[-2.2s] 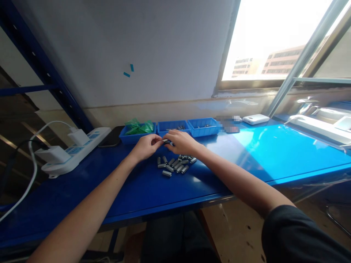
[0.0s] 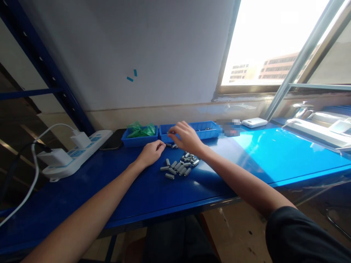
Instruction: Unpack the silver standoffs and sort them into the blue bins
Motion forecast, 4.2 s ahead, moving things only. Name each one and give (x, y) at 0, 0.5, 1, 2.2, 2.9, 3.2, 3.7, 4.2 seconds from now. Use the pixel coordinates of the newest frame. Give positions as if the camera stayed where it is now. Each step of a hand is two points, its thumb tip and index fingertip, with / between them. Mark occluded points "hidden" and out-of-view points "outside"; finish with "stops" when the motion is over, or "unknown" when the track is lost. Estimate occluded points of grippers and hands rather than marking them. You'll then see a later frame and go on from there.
silver standoff: hidden hidden (166, 141) (179, 125) hidden hidden hidden hidden
left hand: (166, 145)/(166, 147) (167, 148)/(167, 148) (170, 145)/(166, 140) (176, 151)/(178, 142) (176, 151)/(180, 150) (175, 150)/(177, 151) (170, 148)/(171, 148) (170, 148)/(171, 149)
right hand: (171, 134)/(171, 133) (172, 140)/(173, 134) (170, 139)/(169, 139) (184, 123)/(184, 121) (183, 147)/(179, 146) (172, 142)/(174, 150) (186, 147)/(182, 148) (186, 149)/(184, 150)

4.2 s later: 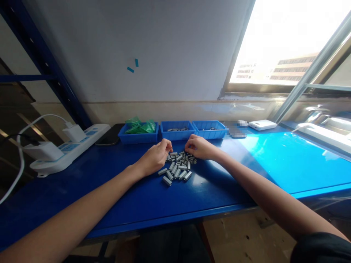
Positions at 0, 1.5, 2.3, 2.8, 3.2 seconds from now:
right hand: (187, 150)/(185, 152) (192, 135)/(190, 135) (183, 156)/(179, 153) (209, 119)/(207, 118) (195, 156)/(191, 153)

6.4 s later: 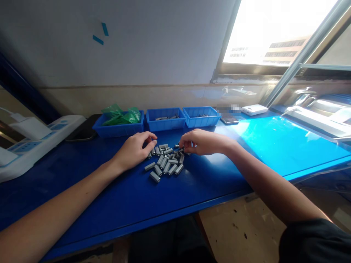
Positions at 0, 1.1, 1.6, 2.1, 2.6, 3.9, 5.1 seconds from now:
small metal screw: hidden hidden (197, 144) (208, 95) hidden hidden hidden
left hand: (157, 142)/(156, 141) (162, 149)/(161, 147) stops
right hand: (187, 150)/(181, 151) (180, 140)/(176, 141) (197, 141)/(192, 134) (205, 102)/(204, 97) (181, 146)/(175, 149) (199, 113)/(197, 112) (186, 118)/(182, 117)

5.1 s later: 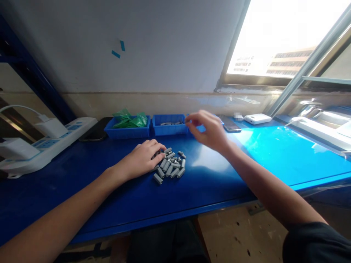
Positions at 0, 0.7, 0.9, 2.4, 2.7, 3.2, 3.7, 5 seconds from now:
small metal screw: hidden (181, 132) (206, 107) hidden hidden hidden hidden hidden
right hand: (190, 125)/(186, 123) (184, 130)/(181, 130) (201, 113)/(201, 108) (178, 134)/(179, 135) (189, 126)/(189, 124) (172, 153)/(171, 155) (176, 142)/(172, 142) (172, 153)/(171, 155)

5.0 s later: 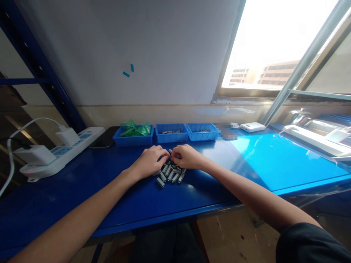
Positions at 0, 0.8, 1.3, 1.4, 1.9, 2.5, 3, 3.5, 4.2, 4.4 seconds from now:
left hand: (168, 156)/(170, 158) (172, 164)/(170, 163) (167, 150)/(166, 153) (169, 149)/(168, 151) (173, 143)/(174, 144) (172, 160)/(171, 163) (173, 161)/(173, 163) (172, 157)/(172, 158) (174, 150)/(170, 144) (173, 143)/(168, 139)
right hand: (173, 160)/(173, 161) (198, 125)/(199, 125) (176, 145)/(179, 151) (175, 147)/(178, 153) (173, 147)/(174, 147) (179, 147)/(176, 142) (179, 157)/(174, 157) (178, 148)/(177, 148) (175, 152)/(172, 148) (175, 149)/(174, 149)

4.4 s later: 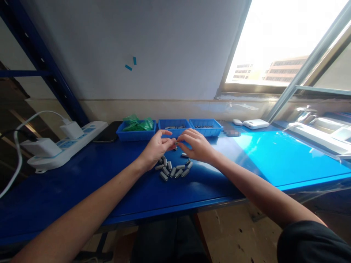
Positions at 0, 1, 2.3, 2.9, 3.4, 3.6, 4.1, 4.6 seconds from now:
small metal screw: hidden hidden (190, 147) (207, 113) hidden hidden hidden hidden
silver standoff: (174, 147) (174, 147) (174, 147) (174, 147) (174, 132) (179, 115) hidden hidden
left hand: (177, 138)/(171, 134) (164, 142)/(163, 145) (172, 150)/(172, 148) (171, 149)/(174, 148) (156, 158)/(155, 155) (155, 160)/(153, 156) (165, 141)/(156, 137) (160, 161)/(161, 159)
right hand: (179, 144)/(177, 144) (185, 165)/(181, 161) (201, 131)/(200, 127) (203, 118)/(201, 117) (174, 133)/(171, 131) (180, 120)/(177, 115) (163, 147)/(158, 141) (173, 133)/(175, 125)

